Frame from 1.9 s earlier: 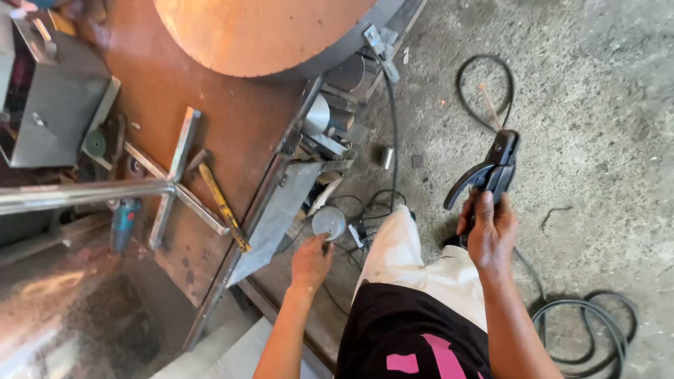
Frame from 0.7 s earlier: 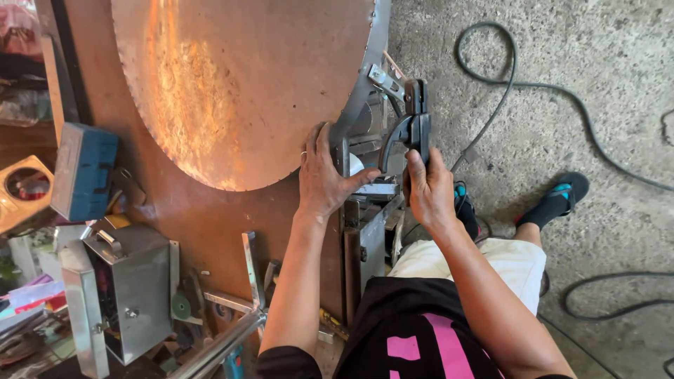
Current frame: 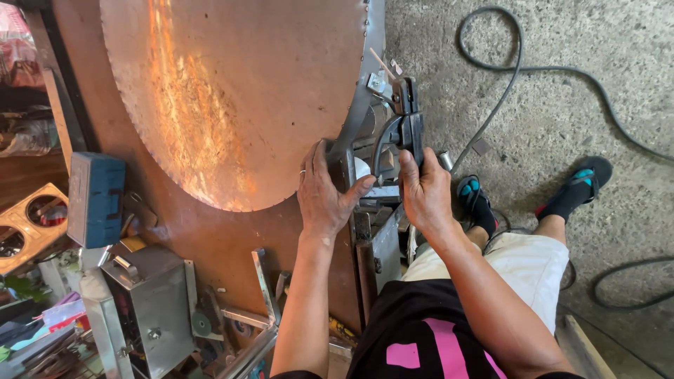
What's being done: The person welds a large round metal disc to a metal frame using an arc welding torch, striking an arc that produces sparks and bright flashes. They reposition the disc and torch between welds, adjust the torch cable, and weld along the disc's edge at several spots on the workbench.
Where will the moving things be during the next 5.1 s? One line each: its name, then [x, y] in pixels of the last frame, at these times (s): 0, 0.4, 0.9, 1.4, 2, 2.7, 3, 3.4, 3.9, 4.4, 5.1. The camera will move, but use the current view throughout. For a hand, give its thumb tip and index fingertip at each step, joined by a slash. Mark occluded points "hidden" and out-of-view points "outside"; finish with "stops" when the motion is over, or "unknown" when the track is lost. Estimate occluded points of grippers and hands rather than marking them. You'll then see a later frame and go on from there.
black welding electrode holder with rod: [411, 126] [406, 122] [405, 123] [408, 125] [406, 141] [406, 146] [405, 159] [398, 162] [397, 162] [397, 161] [397, 168]
left hand: [375, 180]/[319, 142] [373, 176]/[319, 141] [373, 177]/[318, 142] [372, 179]/[318, 139] [377, 196]/[322, 145] [374, 194]/[321, 143] [373, 212]/[316, 156] [368, 213]/[311, 162] stops
right hand: [403, 154]/[407, 168] [400, 149]/[404, 161] [399, 149]/[404, 161] [402, 160]/[400, 155] [402, 168]/[403, 171] [401, 168]/[403, 175] [400, 185]/[407, 191] [393, 188]/[404, 197] [393, 186]/[401, 191] [392, 186]/[399, 190] [393, 192]/[401, 195]

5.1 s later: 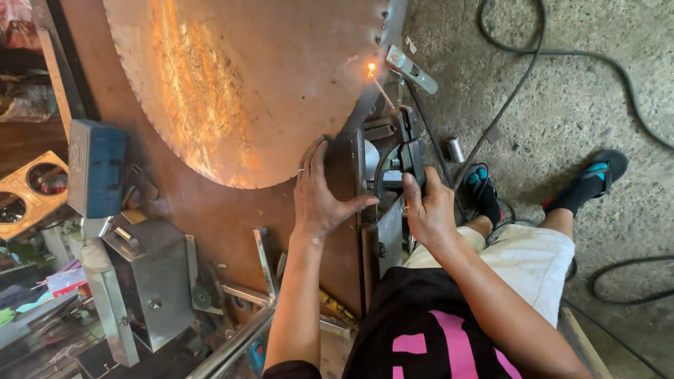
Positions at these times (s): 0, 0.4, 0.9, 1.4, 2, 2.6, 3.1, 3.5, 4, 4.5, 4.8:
black welding electrode holder with rod: [411, 151] [408, 149] [406, 166] [401, 165] [403, 163] [398, 182] [395, 179] [396, 176] [390, 190] stops
left hand: [375, 200]/[322, 141] [378, 200]/[321, 139] [373, 214]/[317, 151] [370, 215]/[314, 157] [368, 214]/[312, 157] [371, 222]/[374, 205] [368, 219]/[371, 203] [371, 220]/[374, 208] [367, 231]/[373, 221] [366, 231]/[372, 219] [367, 230]/[368, 216]
right hand: [405, 176]/[413, 179] [403, 174]/[410, 176] [401, 191]/[411, 195] [396, 190]/[406, 190] [401, 192]/[406, 188] [395, 199]/[408, 199] [391, 196]/[405, 197] [393, 197]/[397, 188] [389, 208]/[399, 201] [386, 209]/[398, 202] [390, 207]/[397, 196]

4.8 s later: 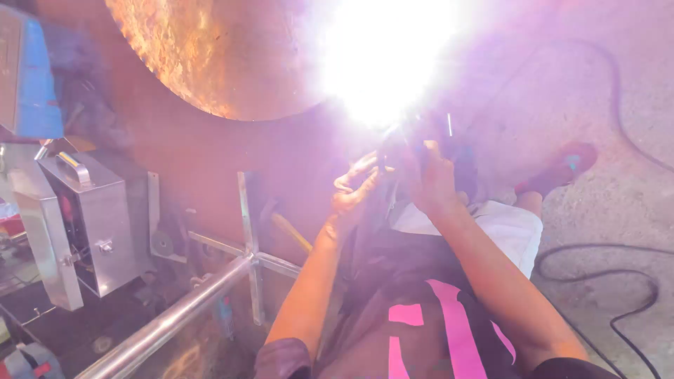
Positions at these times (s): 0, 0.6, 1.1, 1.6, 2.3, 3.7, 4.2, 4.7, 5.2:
black welding electrode holder with rod: [409, 137] [403, 145] [401, 143] [389, 154] [389, 152] [373, 160] stops
left hand: [377, 177]/[379, 162] [375, 184]/[380, 170] [374, 186]/[378, 172] [367, 194]/[372, 180] [367, 194]/[369, 176] [355, 201]/[358, 183] stops
right hand: [409, 154]/[416, 144] [400, 162]/[413, 157] [400, 165]/[408, 161] [389, 171]/[402, 160] [388, 169]/[404, 165] [374, 178]/[391, 166] [372, 176]/[387, 163] [372, 175]/[389, 164] [380, 179]/[391, 164]

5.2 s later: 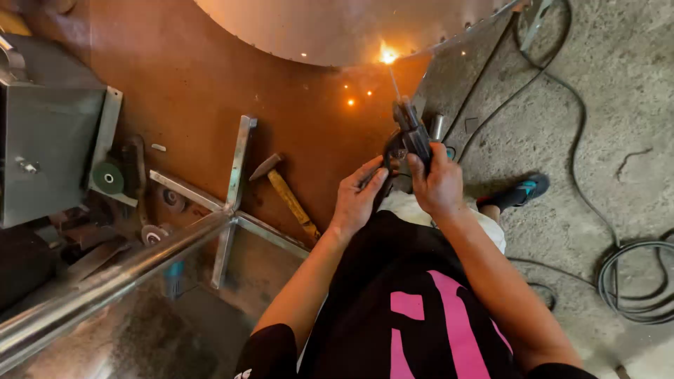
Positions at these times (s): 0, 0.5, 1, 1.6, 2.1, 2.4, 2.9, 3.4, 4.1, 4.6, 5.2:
black welding electrode holder with rod: [414, 137] [401, 134] [400, 133] [410, 138] [491, 127] [501, 124] [543, 142] [650, 162] [562, 328] [414, 218] [373, 152]
left hand: [383, 173]/[386, 158] [375, 173]/[378, 160] [375, 173]/[377, 161] [366, 177]/[362, 163] [359, 193]/[346, 177] [358, 204]/[347, 183] [354, 199]/[345, 174] [366, 206]/[346, 176] [374, 212]/[348, 177] [370, 215]/[344, 179] [345, 176]/[348, 159]
right hand: [412, 160]/[425, 147] [399, 154]/[415, 145] [397, 152]/[415, 146] [406, 157]/[418, 148] [480, 152]/[484, 161] [500, 150]/[506, 156] [539, 171]/[538, 173] [671, 171]/[642, 170] [543, 336]/[537, 329] [403, 246]/[415, 240] [368, 181]/[384, 175]

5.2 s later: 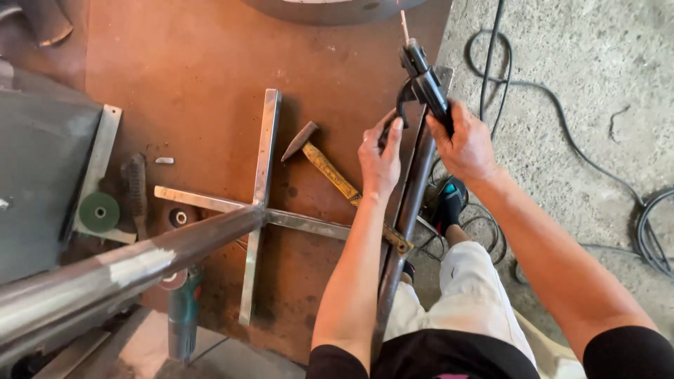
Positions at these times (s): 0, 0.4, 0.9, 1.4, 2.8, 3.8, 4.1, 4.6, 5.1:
black welding electrode holder with rod: [427, 86] [411, 76] [409, 68] [408, 67] [395, 70] [389, 68] [388, 65] [384, 64] [378, 66]
left hand: [399, 124]/[394, 113] [387, 116]/[386, 106] [386, 109]/[385, 102] [385, 109]/[385, 103] [378, 112]/[376, 105] [375, 110]/[375, 102] [373, 110]/[374, 103] [371, 107]/[381, 104] [367, 109]/[374, 104]
right hand: [429, 118]/[443, 110] [411, 100]/[429, 98] [410, 93]/[430, 98] [409, 91]/[428, 97] [400, 93]/[421, 98] [393, 91]/[414, 89] [393, 89]/[414, 90] [391, 86]/[404, 81] [385, 90]/[405, 85]

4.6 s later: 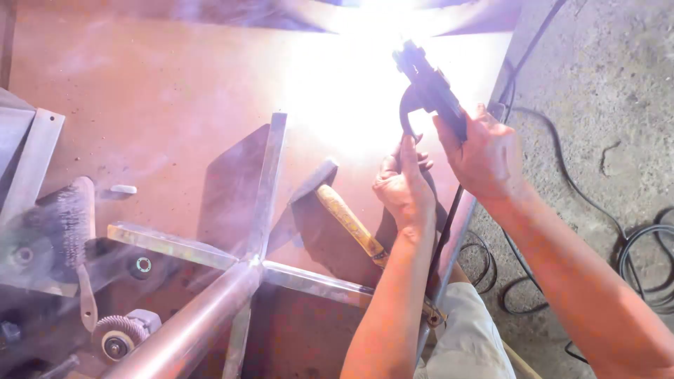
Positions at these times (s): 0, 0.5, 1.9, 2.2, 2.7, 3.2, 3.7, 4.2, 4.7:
black welding electrode holder with rod: [430, 91] [421, 92] [400, 79] [398, 78] [406, 82] [359, 79] [356, 73] [364, 79] [339, 65]
left hand: [407, 141]/[416, 137] [401, 142]/[406, 135] [413, 139]/[393, 124] [412, 137]/[393, 124] [415, 141]/[394, 126] [397, 145]/[402, 131] [390, 142]/[416, 152] [392, 142]/[408, 139] [389, 148]/[415, 151]
right hand: [438, 119]/[453, 114] [430, 123]/[455, 120] [408, 112]/[439, 109] [409, 111]/[439, 108] [413, 113]/[436, 104] [387, 121]/[402, 86] [378, 111]/[390, 85] [376, 110]/[389, 84] [362, 101]/[376, 78]

